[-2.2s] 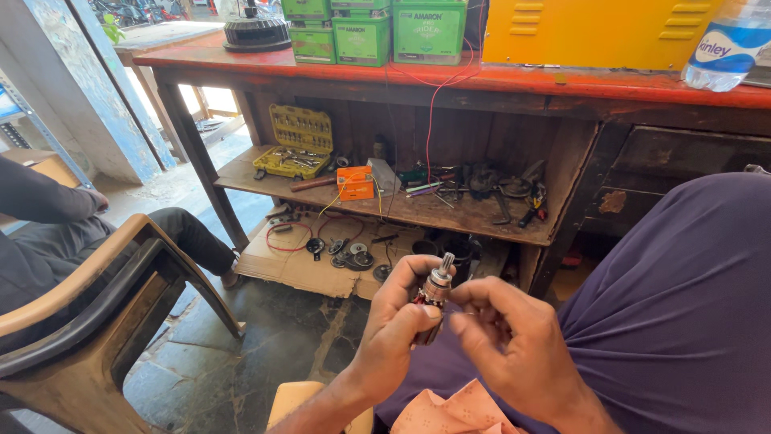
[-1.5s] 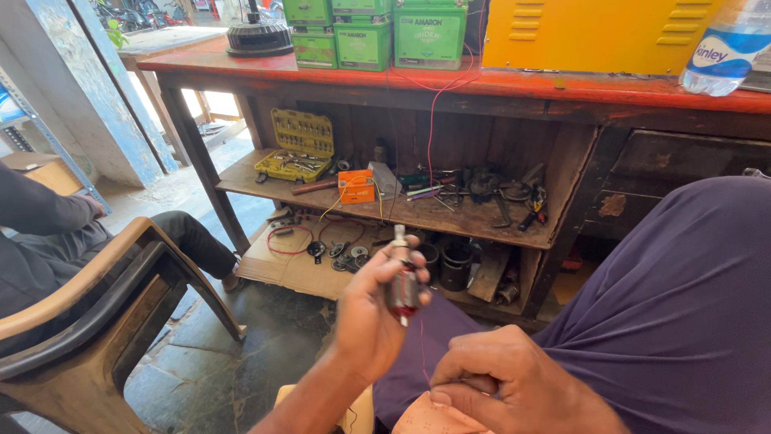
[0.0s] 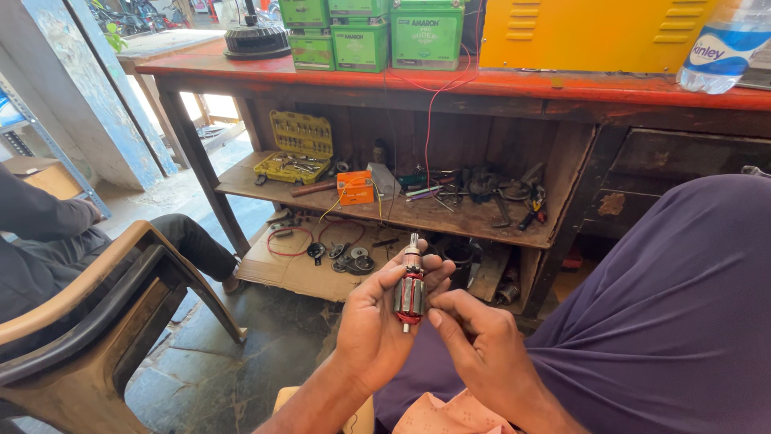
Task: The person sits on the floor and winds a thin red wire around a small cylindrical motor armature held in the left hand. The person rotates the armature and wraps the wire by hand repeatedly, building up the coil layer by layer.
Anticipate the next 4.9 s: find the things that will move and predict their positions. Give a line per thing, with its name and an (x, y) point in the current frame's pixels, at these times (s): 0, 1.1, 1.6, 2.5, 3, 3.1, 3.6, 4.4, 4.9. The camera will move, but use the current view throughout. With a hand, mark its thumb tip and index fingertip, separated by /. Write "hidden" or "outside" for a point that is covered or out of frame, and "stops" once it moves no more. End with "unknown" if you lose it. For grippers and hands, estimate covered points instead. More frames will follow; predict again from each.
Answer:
small cylindrical motor armature: (411, 287) (417, 302) (419, 302) (386, 266) (399, 274) (401, 275) (407, 280) (413, 283) (421, 293)
left hand: (397, 266)/(420, 243) (403, 285)/(441, 245) (407, 292)/(441, 248) (379, 253)/(386, 220) (390, 253)/(401, 224) (393, 254)/(405, 226) (398, 254)/(414, 238) (405, 258)/(423, 248) (424, 262)/(430, 252)
right hand: (434, 316)/(428, 309) (444, 311)/(441, 303) (442, 311)/(441, 300) (442, 354)/(455, 280) (435, 327)/(426, 312) (438, 328)/(427, 313) (440, 338)/(430, 323) (436, 347)/(430, 334) (441, 338)/(434, 329)

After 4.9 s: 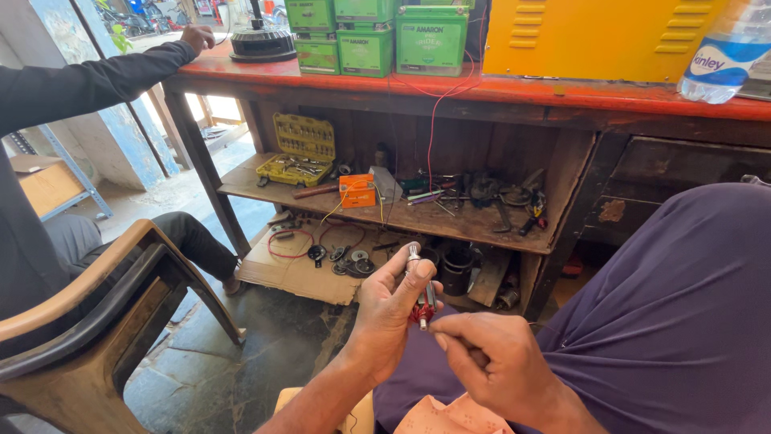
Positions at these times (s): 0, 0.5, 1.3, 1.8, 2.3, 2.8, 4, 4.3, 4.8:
small cylindrical motor armature: (423, 297) (436, 317) (442, 322) (454, 326) (459, 320) (450, 307) (464, 300) (461, 300) (453, 294)
thin red winding wire: (430, 329) (443, 320) (447, 318) (462, 306) (462, 302) (464, 298) (476, 285) (473, 287) (468, 282)
left hand: (427, 265)/(432, 256) (431, 270)/(444, 299) (429, 277)/(450, 311) (456, 299)/(457, 268) (476, 333)/(459, 261) (468, 323)/(458, 261) (450, 318)/(460, 255) (458, 326)/(462, 255) (445, 315)/(450, 252)
right hand: (443, 342)/(436, 332) (453, 325)/(449, 314) (451, 327)/(457, 313) (467, 312)/(471, 301) (469, 310)/(473, 297) (470, 305)/(477, 292) (487, 287)/(484, 287) (484, 288)/(481, 287) (480, 283)/(479, 286)

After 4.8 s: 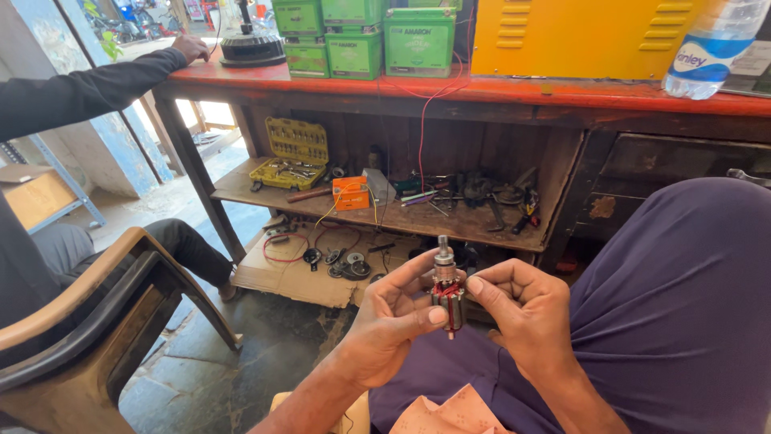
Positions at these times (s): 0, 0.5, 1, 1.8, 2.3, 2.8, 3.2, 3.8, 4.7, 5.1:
small cylindrical motor armature: (448, 293) (436, 280) (421, 277) (421, 272) (429, 283) (441, 293) (446, 295) (452, 297) (437, 297) (426, 287)
thin red winding wire: (464, 281) (454, 275) (442, 293) (439, 305) (438, 308) (453, 300) (456, 296) (463, 286) (451, 297) (438, 303)
left hand: (440, 313)/(445, 251) (422, 291)/(429, 243) (403, 281)/(410, 224) (405, 273)/(401, 225) (432, 287)/(436, 255) (443, 291)/(455, 277) (460, 320)/(461, 277) (454, 311)/(459, 265) (431, 304)/(450, 273) (421, 303)/(434, 267)
right hand: (475, 282)/(475, 284) (472, 296)/(463, 273) (467, 315)/(451, 289) (457, 329)/(448, 307) (457, 325)/(448, 311) (455, 309)/(461, 296) (462, 305)/(465, 291) (471, 294)/(469, 283) (460, 306)/(460, 296) (446, 318)/(445, 300)

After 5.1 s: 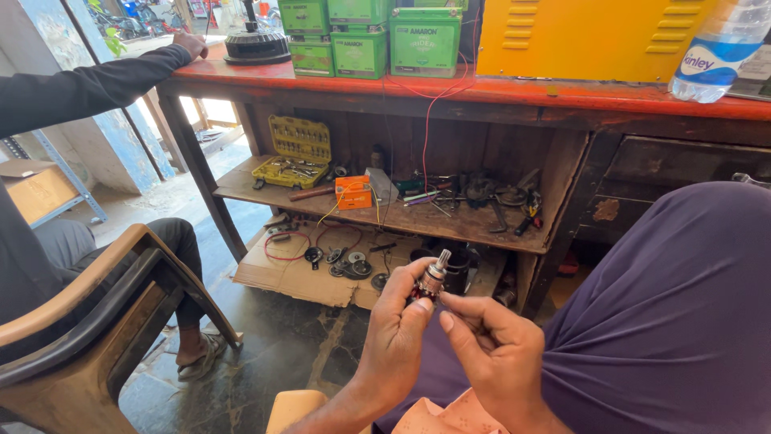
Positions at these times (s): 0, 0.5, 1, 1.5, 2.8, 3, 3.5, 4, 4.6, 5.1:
small cylindrical motor armature: (428, 289) (433, 296) (440, 297) (440, 296) (403, 290) (405, 291) (426, 297) (437, 297) (435, 289) (427, 285)
thin red winding wire: (440, 305) (444, 307) (452, 304) (450, 305) (423, 302) (428, 302) (438, 305) (448, 308) (440, 306) (432, 303)
left hand: (423, 305)/(436, 269) (425, 314)/(442, 274) (432, 316)/(448, 275) (431, 314)/(447, 270) (386, 281)/(420, 257) (389, 281)/(424, 259) (414, 303)/(440, 276) (423, 313)/(448, 285) (427, 310)/(443, 271) (418, 306)/(434, 270)
right hand: (448, 320)/(447, 302) (452, 315)/(452, 306) (457, 307)/(465, 299) (457, 316)/(454, 304) (453, 326)/(432, 303) (454, 322)/(441, 301) (442, 315)/(444, 305) (453, 311)/(453, 309) (446, 319)/(449, 302) (441, 323)/(437, 302)

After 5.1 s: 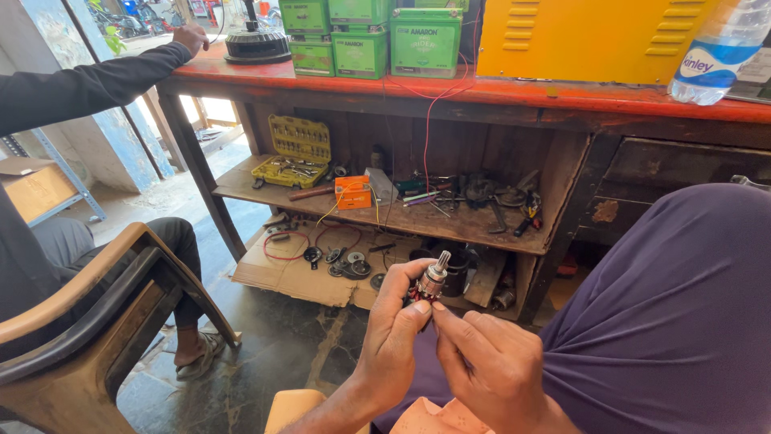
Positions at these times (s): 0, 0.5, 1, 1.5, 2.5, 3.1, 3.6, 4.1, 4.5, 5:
small cylindrical motor armature: (429, 287) (415, 295) (413, 296) (411, 298) (407, 301) (409, 302) (408, 300) (405, 299) (406, 299) (410, 291)
thin red winding wire: (434, 305) (430, 300) (430, 300) (429, 303) (424, 307) (427, 303) (422, 309) (424, 309) (418, 320) (420, 328)
left hand: (419, 308)/(436, 272) (411, 294)/(434, 272) (392, 286)/(427, 267) (401, 295)/(426, 271) (399, 294)/(422, 273) (399, 271)/(422, 271) (391, 262)/(420, 271) (395, 264)/(420, 269) (398, 267)/(418, 269) (394, 265)/(419, 258)
right hand: (442, 325)/(438, 304) (453, 320)/(438, 301) (454, 319)/(436, 298) (451, 320)/(436, 301) (445, 325)/(433, 308) (447, 322)/(434, 303) (437, 328)/(429, 313) (444, 332)/(433, 314) (431, 339)/(423, 325) (427, 337)/(427, 332)

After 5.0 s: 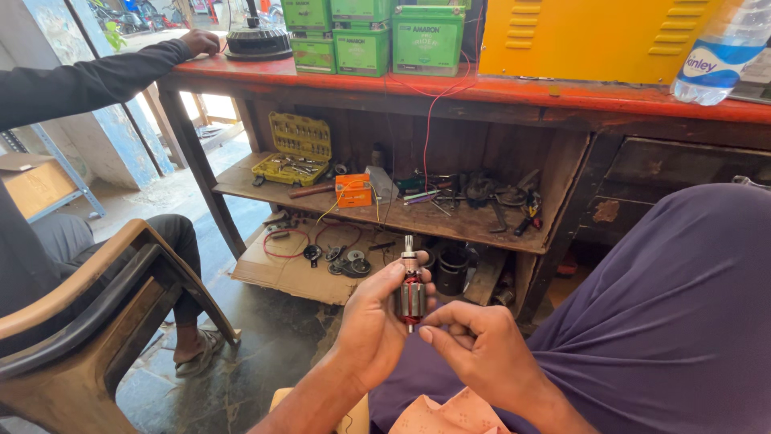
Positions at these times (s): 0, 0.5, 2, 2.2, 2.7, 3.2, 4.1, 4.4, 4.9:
small cylindrical motor armature: (411, 288) (411, 286) (426, 329) (427, 332) (433, 335) stops
thin red winding wire: (420, 324) (421, 329) (432, 320) (433, 320) (438, 315) (442, 310) (444, 308) stops
left hand: (395, 261)/(420, 255) (414, 268)/(418, 260) (434, 273)/(444, 306) (433, 274)/(449, 300) (437, 279)/(444, 305) (439, 280)/(457, 320) (439, 284)/(454, 323) (443, 289)/(455, 322) (441, 310)/(452, 317)
right hand: (428, 334)/(428, 329) (429, 343)/(424, 334) (437, 329)/(441, 313) (437, 329)/(441, 313) (443, 322)/(445, 313) (444, 314)/(444, 309) (445, 311)/(443, 308) stops

